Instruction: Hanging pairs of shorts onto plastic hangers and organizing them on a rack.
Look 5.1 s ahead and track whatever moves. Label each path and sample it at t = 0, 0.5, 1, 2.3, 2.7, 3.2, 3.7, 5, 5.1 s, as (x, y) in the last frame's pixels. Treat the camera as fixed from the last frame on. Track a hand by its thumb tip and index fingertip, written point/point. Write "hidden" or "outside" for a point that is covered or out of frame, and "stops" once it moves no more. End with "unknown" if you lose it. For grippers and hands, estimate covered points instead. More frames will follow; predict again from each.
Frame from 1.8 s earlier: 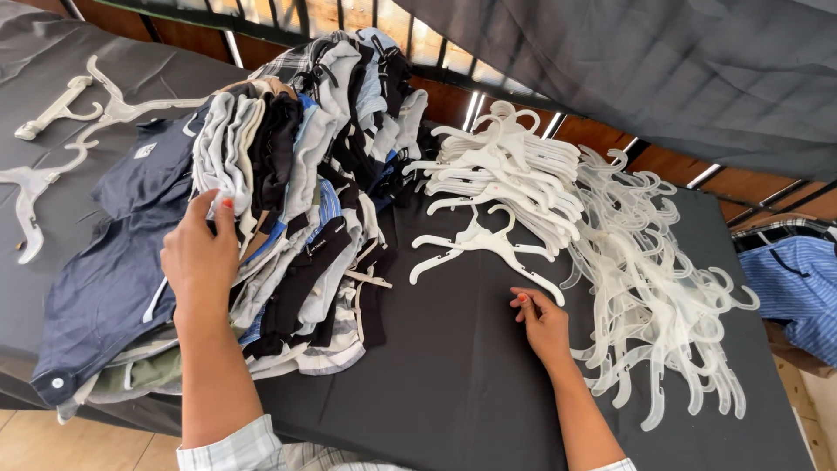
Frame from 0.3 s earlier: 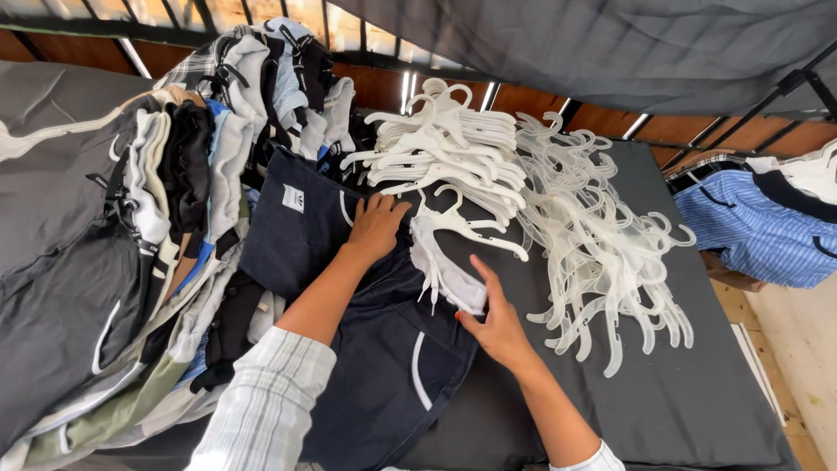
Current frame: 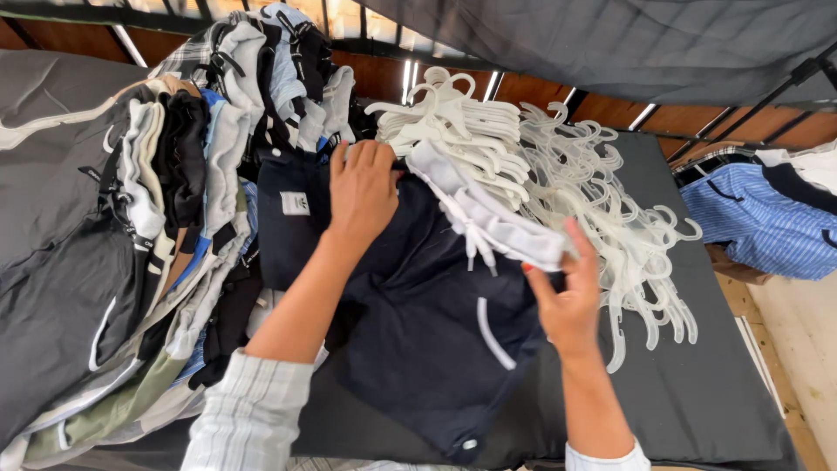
navy shorts with light gray waistband: (412, 288) (481, 317) (450, 322) (445, 306) stops
left hand: (396, 176)/(389, 163) (358, 239)/(349, 230) (418, 277)/(409, 221) (420, 286)/(424, 255) (451, 361)/(453, 309) (435, 382)/(433, 328) (404, 377)/(408, 333) (426, 291)/(418, 251) (426, 290)/(417, 251)
right hand: (527, 266)/(576, 220) (674, 283)/(774, 221) (504, 261)/(518, 227) (494, 280)/(507, 252) (451, 338)/(454, 298) (470, 349)/(489, 309) (518, 345)/(531, 309) (507, 235)/(511, 231) (506, 234)/(511, 234)

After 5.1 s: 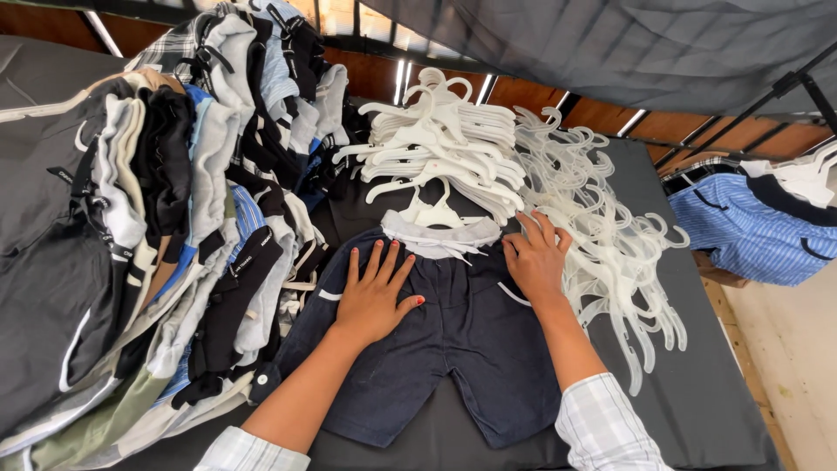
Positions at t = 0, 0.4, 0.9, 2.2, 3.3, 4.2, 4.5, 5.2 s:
navy shorts with light gray waistband: (442, 324) (442, 324) (442, 324) (484, 330) (415, 356) (410, 351) stops
left hand: (422, 299)/(413, 258) (422, 298)/(411, 258) (420, 299)/(411, 258) (463, 311)/(439, 260) (422, 307)/(422, 270) (418, 307)/(423, 270) (423, 320)/(420, 273) (401, 375)/(389, 315)
right hand: (504, 240)/(509, 241) (526, 231)/(528, 235) (506, 236)/(512, 240) (632, 295)/(634, 298) (425, 294)/(433, 260) (416, 376)/(423, 319) (424, 303)/(439, 262) (401, 377)/(400, 328)

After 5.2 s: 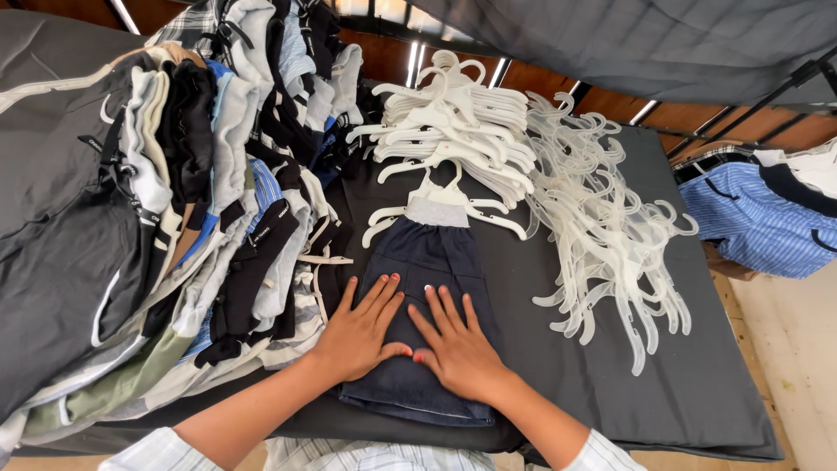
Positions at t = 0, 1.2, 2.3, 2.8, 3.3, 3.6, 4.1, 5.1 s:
navy shorts with light gray waistband: (418, 314) (418, 314) (516, 314) (482, 324) (492, 318) stops
left hand: (411, 353)/(400, 295) (423, 318)/(425, 268) (525, 225)/(489, 231) (420, 258)/(417, 215) (451, 292)/(441, 238) (441, 297)/(428, 253) (442, 359)/(445, 292) (445, 337)/(452, 302)
right hand: (412, 355)/(410, 308) (432, 365)/(427, 321) (532, 386)/(551, 353) (433, 421)/(417, 379) (439, 270)/(442, 235) (451, 263)/(466, 235) (446, 322)/(451, 279) (466, 308)/(481, 265)

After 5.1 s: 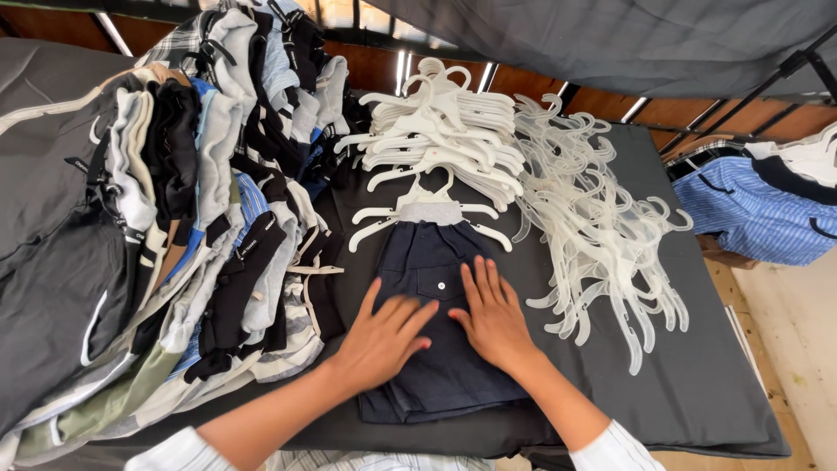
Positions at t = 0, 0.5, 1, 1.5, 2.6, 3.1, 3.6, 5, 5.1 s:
navy shorts with light gray waistband: (438, 321) (438, 321) (438, 321) (438, 321) (439, 309) (434, 317) (415, 324) stops
left hand: (430, 340)/(435, 305) (437, 341)/(428, 289) (432, 368)/(418, 313) (406, 393)/(413, 339) (474, 344)/(465, 314) (427, 322)/(431, 295) (294, 322)/(288, 270) (411, 377)/(406, 324) (393, 376)/(393, 325)
right hand: (452, 310)/(465, 267) (435, 276)/(448, 243) (428, 337)/(425, 297) (457, 350)/(452, 312) (493, 318)/(493, 308) (454, 312)/(448, 286) (485, 343)/(479, 301) (425, 365)/(427, 319) (439, 367)/(441, 320)

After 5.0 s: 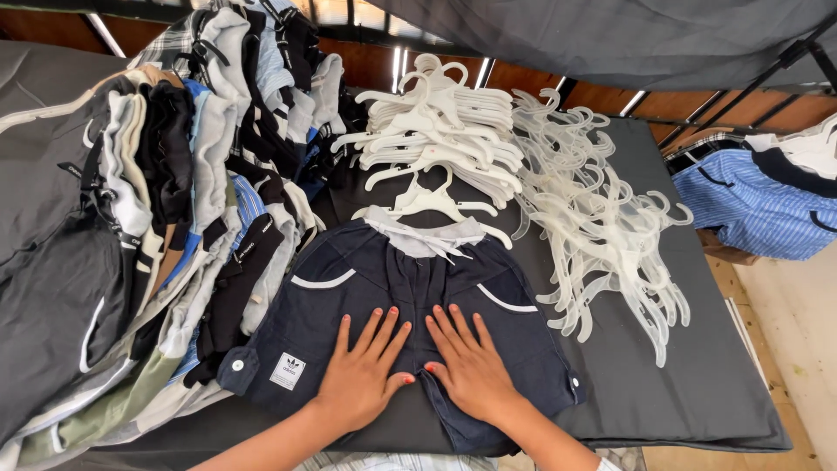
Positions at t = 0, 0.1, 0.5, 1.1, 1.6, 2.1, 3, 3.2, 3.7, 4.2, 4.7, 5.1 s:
translucent plastic hanger: (634, 232) (634, 232) (634, 232) (634, 232) (634, 232) (634, 232) (639, 232) (636, 229) (620, 245) (598, 217) (529, 149) (498, 145)
left hand: (414, 377)/(408, 324) (396, 376)/(395, 325) (354, 362)/(357, 320) (426, 308)/(421, 265) (415, 270)/(389, 260) (400, 236)/(388, 211) (408, 245)/(391, 248) (406, 236)/(387, 251) (407, 244)/(391, 248) (385, 252)/(393, 251) stops
right hand: (427, 364)/(428, 318) (441, 366)/(443, 319) (482, 344)/(491, 301) (434, 304)/(428, 270) (466, 306)/(469, 272) (471, 305)/(471, 276) (640, 233)/(666, 237) (645, 229)/(674, 230) (663, 216)/(654, 220) (605, 200)/(608, 201) (571, 127)/(568, 125) (544, 117)/(541, 114)

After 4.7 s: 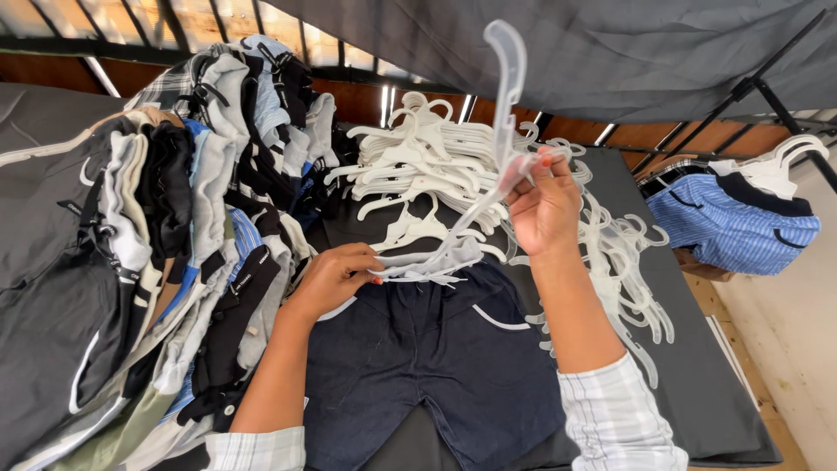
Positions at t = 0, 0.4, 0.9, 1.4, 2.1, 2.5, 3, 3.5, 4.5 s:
navy shorts with light gray waistband: (418, 353) (418, 354) (423, 356) (424, 362) (423, 364) (423, 368) (426, 348) (427, 344) (439, 349)
translucent plastic hanger: (507, 177) (478, 174) (447, 194) (444, 213) (446, 232) (445, 244) (490, 235) (491, 240) (460, 268)
left hand: (375, 275)/(383, 273) (377, 274)/(381, 274) (382, 273)/(388, 276) (385, 277)/(390, 280) (388, 276)/(390, 280) (382, 274)/(382, 279) (368, 252)/(367, 255) (367, 252)/(370, 251) (419, 281)/(420, 278)
right hand: (544, 157)/(542, 154) (519, 148)/(517, 146) (474, 164)/(473, 161) (466, 184)/(467, 179) (457, 219)/(455, 210) (456, 233)/(455, 227) (509, 220)/(510, 215) (508, 230)/(510, 228) (462, 271)/(476, 263)

